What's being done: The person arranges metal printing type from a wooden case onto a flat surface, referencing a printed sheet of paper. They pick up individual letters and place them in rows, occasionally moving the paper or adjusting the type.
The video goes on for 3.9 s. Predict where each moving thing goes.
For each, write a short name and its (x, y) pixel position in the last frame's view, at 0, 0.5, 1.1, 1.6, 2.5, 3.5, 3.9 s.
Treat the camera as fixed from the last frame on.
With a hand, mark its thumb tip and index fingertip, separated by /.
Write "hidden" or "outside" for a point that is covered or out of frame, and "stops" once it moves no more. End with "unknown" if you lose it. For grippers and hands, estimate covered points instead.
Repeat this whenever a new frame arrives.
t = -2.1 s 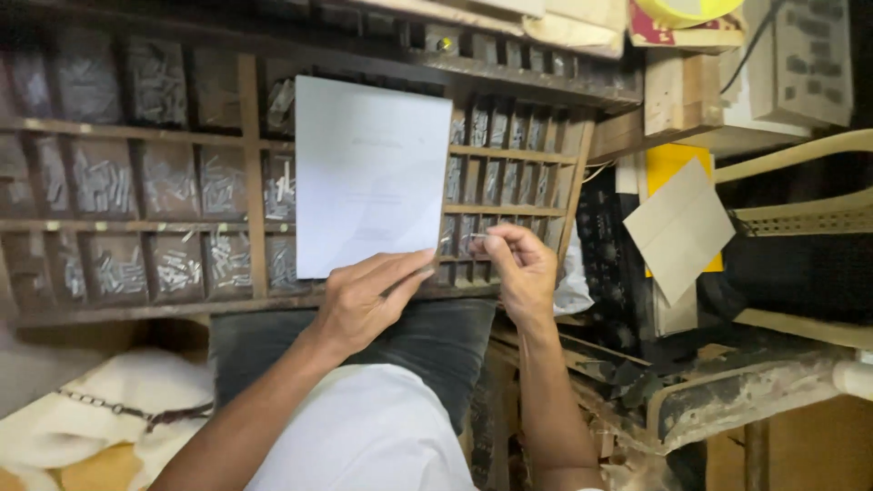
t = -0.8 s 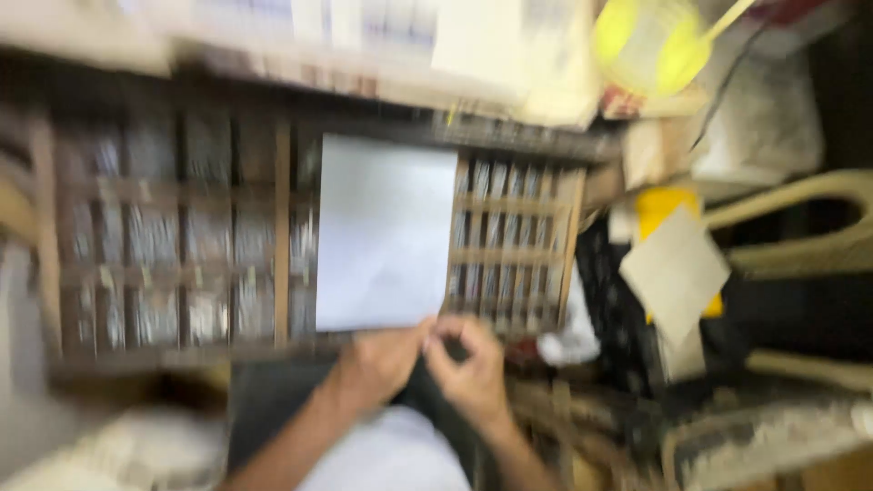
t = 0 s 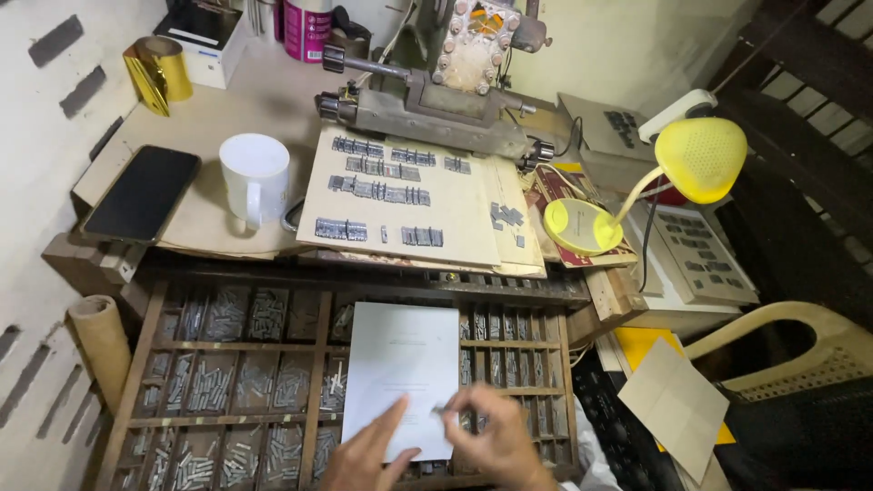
small stack of metal type: (439, 411) (473, 234) (443, 238) stops
left hand: (422, 459)/(405, 396) (321, 459)/(311, 420) (328, 435)/(317, 403) (320, 447)/(314, 419) (318, 448)/(313, 422) (220, 317)/(224, 311) (255, 369)/(263, 369)
right hand: (444, 417)/(444, 419) (481, 242)/(484, 240) (455, 235)/(442, 237) (531, 229)/(523, 225) (457, 231)/(458, 235) (441, 464)/(436, 460) (403, 469)/(396, 467)

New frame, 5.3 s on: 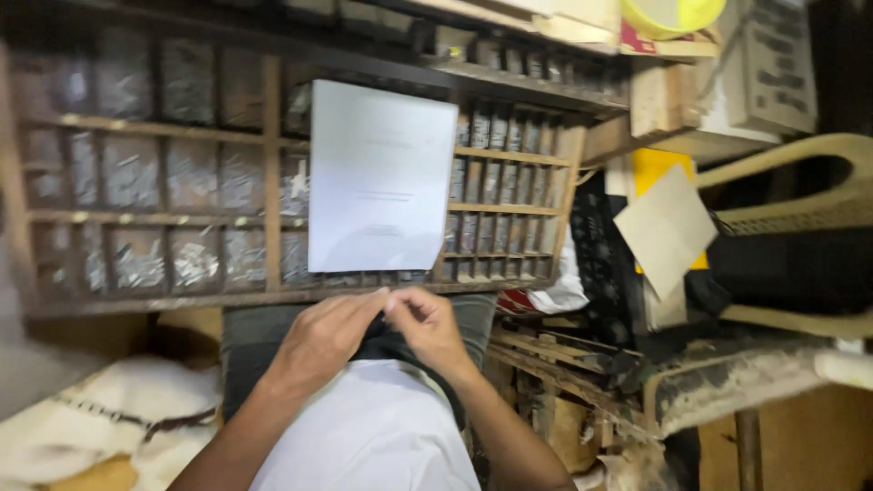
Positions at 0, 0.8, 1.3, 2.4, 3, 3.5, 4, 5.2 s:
short row of metal type: hidden hidden hidden (468, 281) (421, 272) (412, 264) (444, 253) (374, 254)
left hand: (371, 314)/(394, 293) (457, 433)/(489, 426) unknown
right hand: (387, 300)/(382, 302) (360, 268)/(356, 257) (498, 243)/(498, 228) (484, 282)/(484, 279) (459, 188)/(465, 172) (469, 201)/(470, 197) (474, 249)/(473, 242) (476, 134)/(476, 136)

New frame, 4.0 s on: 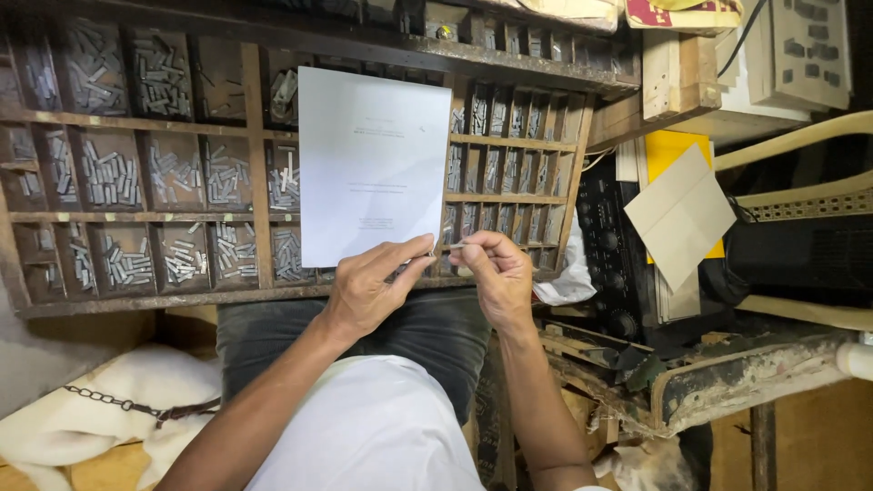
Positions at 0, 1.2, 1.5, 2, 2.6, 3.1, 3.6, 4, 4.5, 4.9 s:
short row of metal type: (432, 252) (357, 255) (359, 262) (381, 264) (398, 271) (412, 276) (413, 277) (414, 278) (415, 297) (395, 281)
left hand: (424, 260)/(433, 239) (362, 267)/(358, 243) (357, 265)/(347, 230) (382, 271)/(372, 236) (396, 277)/(402, 256) (395, 280)/(415, 268) (375, 270)/(386, 260) (401, 290)/(414, 283) (406, 311)/(421, 294) (396, 288)/(395, 273)
right hand: (467, 246)/(467, 238) (475, 120)/(475, 121) (472, 122)/(471, 115) (469, 142)/(469, 138) (442, 258)/(440, 249) (410, 279)/(412, 267) (430, 278)/(429, 266) (423, 274)/(421, 261) (422, 287)/(417, 292) (534, 189)/(531, 179)

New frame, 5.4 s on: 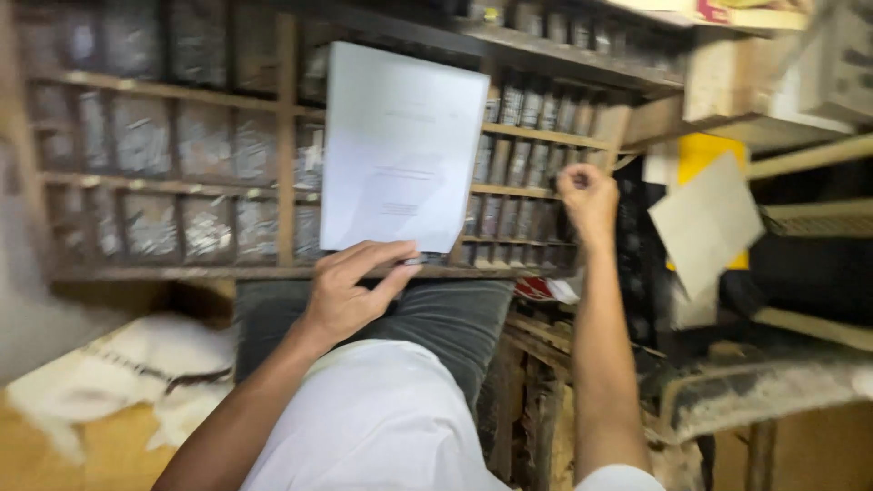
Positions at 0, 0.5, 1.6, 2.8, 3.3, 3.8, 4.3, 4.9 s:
short row of metal type: (412, 261) (413, 261) (423, 269) (439, 285) (439, 288) stops
left hand: (410, 263)/(416, 243) (413, 268)/(413, 251) (417, 268)/(425, 263) (440, 287)/(442, 255) (440, 288)/(444, 261) (440, 291)/(444, 264) (439, 294)/(442, 266) (438, 293)/(445, 272)
right hand: (560, 175)/(562, 171) (574, 162)/(577, 155) (512, 217)/(519, 209) (447, 290)/(457, 271) (451, 289)/(460, 274) (453, 290)/(457, 278) stops

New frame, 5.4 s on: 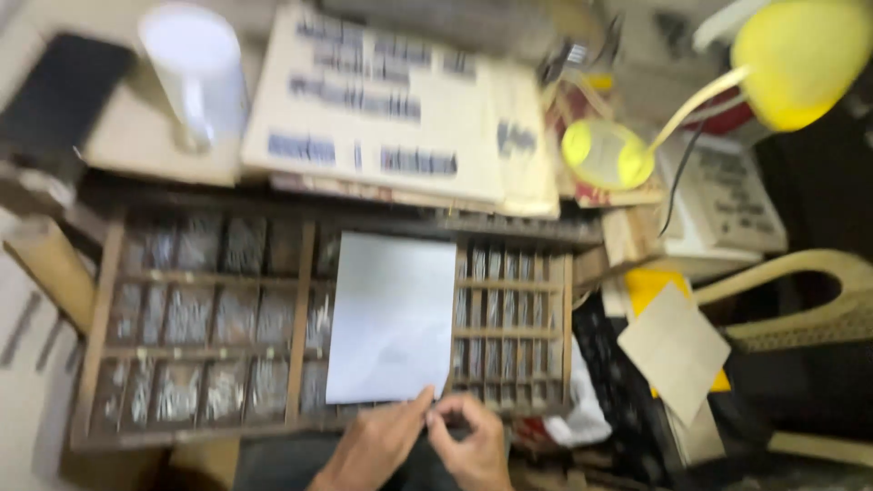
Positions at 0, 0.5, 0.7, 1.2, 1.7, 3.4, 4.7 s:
short row of metal type: (432, 409) (465, 314) (485, 179) (461, 175) (458, 175) (466, 182) (466, 182)
left hand: (419, 420)/(431, 390) (407, 381)/(394, 329) (381, 286)/(376, 249) (394, 217)/(373, 172) (392, 217)/(370, 171) unknown
right hand: (434, 415)/(433, 417) (462, 327)/(457, 327) (492, 194)/(492, 193) (465, 183)/(463, 171) (457, 180)/(459, 173) (501, 198)/(497, 160) (228, 296)/(226, 274)

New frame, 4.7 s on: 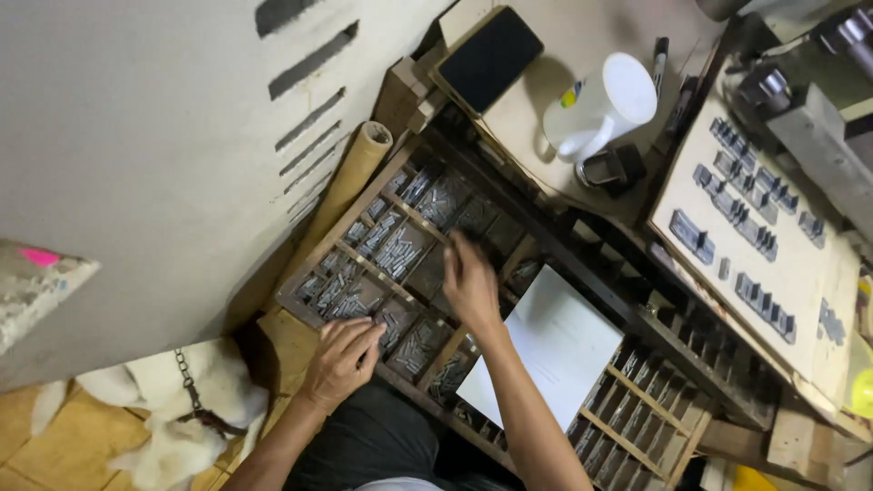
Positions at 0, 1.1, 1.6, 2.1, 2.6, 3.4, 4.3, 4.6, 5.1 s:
few metal type pieces: hidden hidden hidden hidden hidden hidden (444, 326) (439, 332) (369, 319)
left hand: (376, 340)/(385, 328) (374, 333)/(386, 324) (369, 336)/(387, 325) (367, 333)/(385, 325) (369, 333)/(387, 322) (370, 332)/(389, 323) (438, 327)/(447, 315) (431, 340)/(446, 330) (370, 326)/(369, 297)
right hand: (448, 256)/(452, 236) (442, 163)/(452, 187) (444, 183)/(453, 201) (453, 189)/(463, 192) (446, 185)/(456, 186) (458, 176)/(463, 185) (462, 330)/(453, 317) (440, 335)/(436, 334) (393, 235)/(383, 225)

